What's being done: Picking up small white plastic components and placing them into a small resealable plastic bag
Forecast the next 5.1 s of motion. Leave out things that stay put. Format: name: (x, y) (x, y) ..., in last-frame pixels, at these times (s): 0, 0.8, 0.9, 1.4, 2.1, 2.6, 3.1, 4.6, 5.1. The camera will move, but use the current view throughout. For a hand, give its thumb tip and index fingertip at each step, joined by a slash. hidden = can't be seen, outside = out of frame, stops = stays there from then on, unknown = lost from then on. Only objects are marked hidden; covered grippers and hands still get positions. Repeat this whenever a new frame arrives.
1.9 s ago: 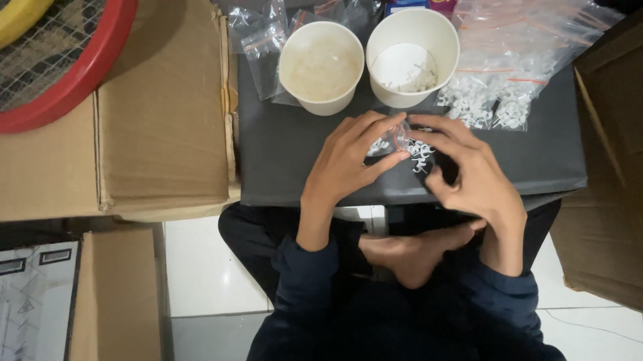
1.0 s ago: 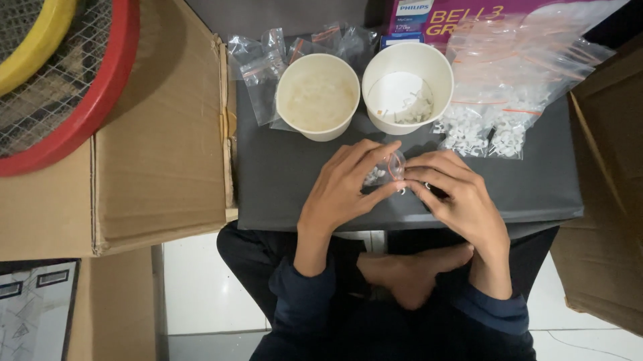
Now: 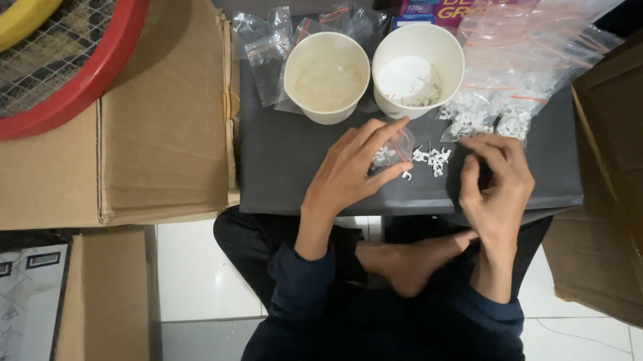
small clear zip bag with red seal: (393, 151) (393, 165) (395, 165) (397, 161) (394, 164) (394, 169) (394, 168) (385, 150) (394, 165)
small white plastic cable clip: (446, 153) (446, 159) (451, 161) (445, 133) (431, 152) (420, 158) (420, 156) hidden hidden
small white plastic cable clip: (407, 175) (407, 175) (407, 175) (407, 175) hidden hidden hidden (406, 169) (422, 154)
left hand: (408, 167)/(405, 118) (409, 179)/(408, 144) (410, 179)/(411, 147) (413, 176)/(414, 141) (410, 177)/(412, 141) (409, 178)/(412, 150) (411, 178)/(413, 146) (402, 159)/(399, 127) (409, 177)/(412, 144)
right hand: (471, 163)/(464, 141) (447, 163)/(449, 158) (450, 162)/(453, 163) (449, 130)/(449, 129) (434, 147)/(426, 143) (422, 153)/(420, 151) (423, 158)/(428, 153) (402, 173)/(402, 163) (419, 157)/(429, 151)

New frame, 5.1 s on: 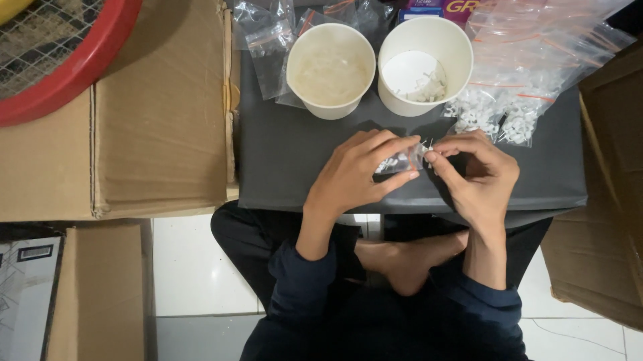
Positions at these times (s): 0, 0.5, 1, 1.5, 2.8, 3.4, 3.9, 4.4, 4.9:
small clear zip bag with red seal: (400, 160) (399, 160) (389, 140) (397, 151) (398, 155) (387, 137) (387, 139) (386, 140) (391, 143)
small white plastic cable clip: hidden hidden hidden hidden hidden (390, 167) (390, 167) (398, 173) (417, 157)
left hand: (415, 173)/(419, 139) (412, 174)/(418, 139) (408, 157)/(405, 110) (411, 164)/(413, 126) (411, 169)/(417, 134) (401, 152)/(400, 111) (400, 152)/(396, 111) (401, 153)/(397, 110) (406, 154)/(401, 115)
right hand: (425, 152)/(435, 147) (421, 156)/(422, 154) (432, 148)/(424, 129) (422, 147)/(417, 139) (422, 150)/(433, 130) (424, 152)/(430, 144) (393, 176)/(392, 160) (392, 176)/(397, 165) (411, 158)/(421, 155)

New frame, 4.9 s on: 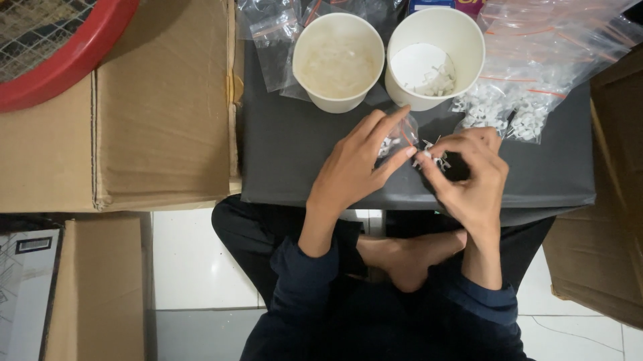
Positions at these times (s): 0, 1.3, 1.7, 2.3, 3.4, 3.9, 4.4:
small clear zip bag with red seal: (399, 138) (403, 142) (401, 141) (400, 139) (404, 148) (410, 145) (403, 156)
left hand: (415, 150)/(410, 109) (414, 159)/(418, 113) (412, 157)/(415, 109) (413, 154)/(414, 108) (413, 165)/(422, 123) (419, 162)/(420, 123) (414, 171)/(424, 123)
right hand: (419, 154)/(429, 152) (427, 164)/(425, 154) (413, 166)/(420, 159) (417, 156)/(421, 150) (460, 138)/(442, 128) (450, 146)/(438, 138) (446, 145)/(447, 130)

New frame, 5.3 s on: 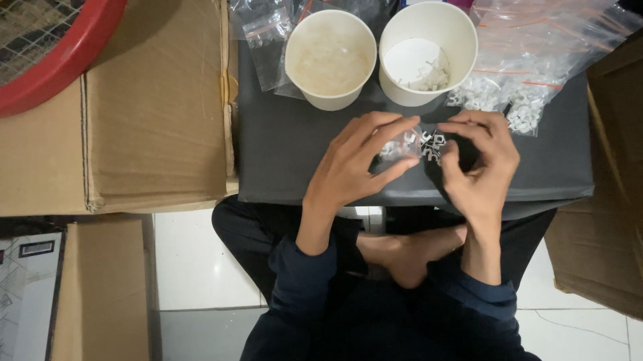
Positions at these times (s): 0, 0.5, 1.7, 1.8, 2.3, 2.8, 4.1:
small clear zip bag with red seal: (400, 144) (404, 150) (403, 150) (404, 149) (414, 151) (428, 143) (482, 128)
left hand: (414, 158)/(420, 119) (414, 161)/(422, 125) (414, 156)/(427, 119) (412, 153)/(426, 118) (419, 150)/(429, 124) (428, 136)/(431, 129) (415, 146)/(421, 109)
right hand: (448, 139)/(441, 129) (429, 139)/(427, 132) (430, 157)/(447, 119) (416, 161)/(424, 138) (425, 147)/(451, 119) (423, 153)/(472, 105) (480, 148)/(530, 112)

